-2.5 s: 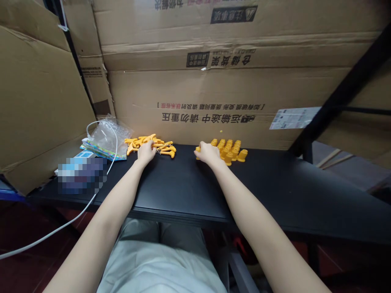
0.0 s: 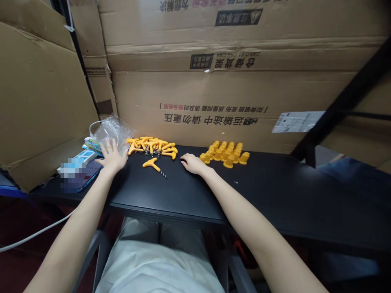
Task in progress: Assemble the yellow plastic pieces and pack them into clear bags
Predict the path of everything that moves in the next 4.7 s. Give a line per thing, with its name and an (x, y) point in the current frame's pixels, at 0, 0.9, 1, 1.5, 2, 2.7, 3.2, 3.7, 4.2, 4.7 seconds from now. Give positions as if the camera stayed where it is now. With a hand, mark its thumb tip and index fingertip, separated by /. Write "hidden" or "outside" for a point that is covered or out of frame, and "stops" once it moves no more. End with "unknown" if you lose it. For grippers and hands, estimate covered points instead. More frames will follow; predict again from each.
yellow T-handle corkscrew: (153, 166) (158, 159) (159, 157) (157, 153) (161, 154) (163, 153) (164, 150) stops
yellow plastic sleeve: (205, 158) (191, 157) (190, 157) (185, 154) (182, 154) (181, 153) stops
left hand: (127, 149)/(114, 139) (156, 160)/(156, 157) (156, 159)/(156, 157) (157, 157)/(159, 156) (157, 156)/(160, 155) (159, 154)/(162, 153) (163, 153)/(163, 149) stops
right hand: (182, 161)/(180, 159) (193, 156)/(194, 155) (187, 158)/(189, 154) (186, 158)/(185, 154) (184, 157)/(180, 153) (182, 157)/(178, 152) (179, 154)/(174, 148) (180, 154)/(181, 152) (179, 156)/(182, 149) (184, 143)/(180, 157)

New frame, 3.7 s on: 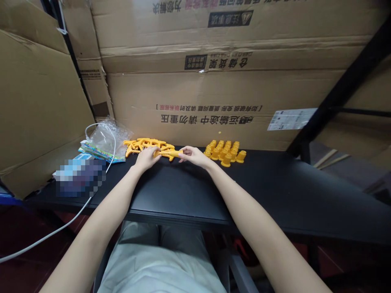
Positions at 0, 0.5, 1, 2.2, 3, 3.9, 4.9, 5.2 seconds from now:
yellow T-handle corkscrew: (162, 152) (162, 152) (163, 152) (163, 152) (162, 152) (162, 151) (169, 139) (188, 139)
yellow plastic sleeve: (175, 153) (176, 152) (177, 152) (176, 152) (176, 152) (176, 151) (182, 145) (195, 146)
left hand: (160, 156)/(161, 151) (159, 155)/(160, 151) (160, 155)/(161, 151) (164, 156)/(163, 150) (163, 154)/(162, 150) (164, 154)/(163, 150) (162, 154)/(160, 140) (163, 156)/(163, 144)
right hand: (177, 155)/(179, 153) (177, 157)/(179, 150) (181, 144)/(178, 158) (179, 147)/(178, 156) (180, 154)/(178, 150) (179, 152)/(178, 151) (183, 145)/(187, 144) (192, 150)/(195, 145)

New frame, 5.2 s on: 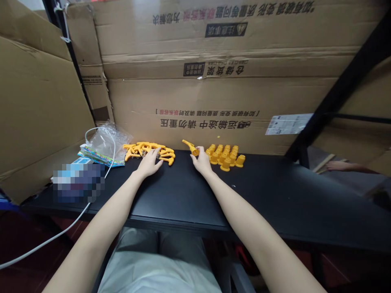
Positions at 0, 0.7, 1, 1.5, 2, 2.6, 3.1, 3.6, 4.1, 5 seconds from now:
yellow T-handle corkscrew: (188, 143) (196, 151) (198, 151) stops
yellow plastic sleeve: (194, 151) (198, 154) (199, 155) (202, 158) (202, 158) (202, 158) (202, 158) (202, 158) hidden hidden
yellow T-handle corkscrew: hidden hidden hidden hidden hidden (152, 154) (151, 149) (161, 152) (162, 154) (164, 155)
yellow plastic sleeve: hidden hidden hidden (209, 163) (187, 162) (177, 161) (174, 160) (175, 156) (175, 155) (178, 156)
left hand: (162, 160)/(162, 148) (163, 163)/(165, 158) (163, 163)/(164, 160) (162, 165)/(167, 158) (161, 164)/(164, 163) (156, 149)/(153, 148) (160, 150)/(157, 149) (161, 155)/(158, 145) (157, 159)/(158, 153) (159, 159)/(161, 154)
right hand: (191, 155)/(194, 149) (197, 161)/(195, 156) (199, 161)/(198, 156) (210, 153)/(210, 148) (185, 166)/(186, 160) (177, 165)/(175, 160) (174, 165)/(172, 160) (176, 161)/(172, 154) (177, 161)/(176, 152) (181, 146)/(181, 163)

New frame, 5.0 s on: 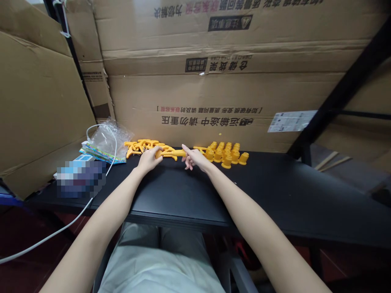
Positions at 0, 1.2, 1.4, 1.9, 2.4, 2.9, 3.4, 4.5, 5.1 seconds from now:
yellow T-handle corkscrew: (165, 152) (164, 152) (164, 152) (164, 153) (165, 152) (165, 152) (165, 154) hidden (194, 146)
right hand: (182, 143)/(182, 160) (179, 148)/(180, 155) (180, 152)/(179, 151) (179, 148)/(181, 157) (179, 156)/(179, 150) (180, 144)/(183, 158) (181, 146)/(185, 157) unknown

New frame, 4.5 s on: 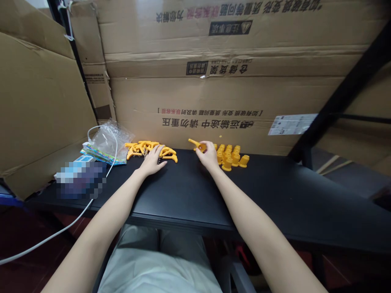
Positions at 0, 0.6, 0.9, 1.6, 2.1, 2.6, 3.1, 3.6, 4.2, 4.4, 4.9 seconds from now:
yellow T-handle corkscrew: hidden hidden hidden hidden hidden (154, 151) (165, 157) (166, 160) (164, 159) stops
yellow plastic sleeve: hidden hidden hidden hidden (205, 166) (178, 165) (179, 163) (179, 161) (180, 158) (180, 157) (176, 157)
left hand: (166, 162)/(165, 146) (165, 162)/(167, 151) (165, 164)/(167, 156) (166, 163)/(168, 158) (159, 161)/(166, 159) (159, 150)/(160, 149) (168, 158)/(167, 159) (170, 161)/(166, 165) (163, 162)/(162, 164) (160, 161)/(159, 163) (157, 157)/(163, 152)

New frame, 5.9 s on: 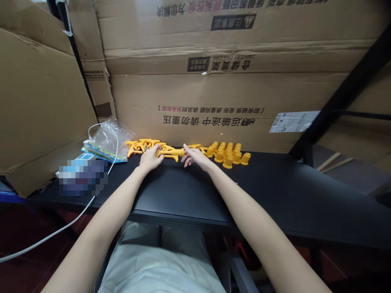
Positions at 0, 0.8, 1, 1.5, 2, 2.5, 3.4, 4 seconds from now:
left hand: (162, 155)/(162, 151) (165, 154)/(162, 151) (165, 153)/(162, 150) (165, 152)/(162, 150) (167, 154)/(163, 151) (169, 156)/(164, 151) (169, 156)/(164, 151) (171, 160)/(168, 143)
right hand: (182, 146)/(180, 155) (180, 153)/(180, 152) (180, 153)/(181, 151) (179, 155)/(180, 151) (179, 152)/(179, 152) (181, 145)/(179, 157) (181, 145)/(180, 158) (184, 146)/(179, 150)

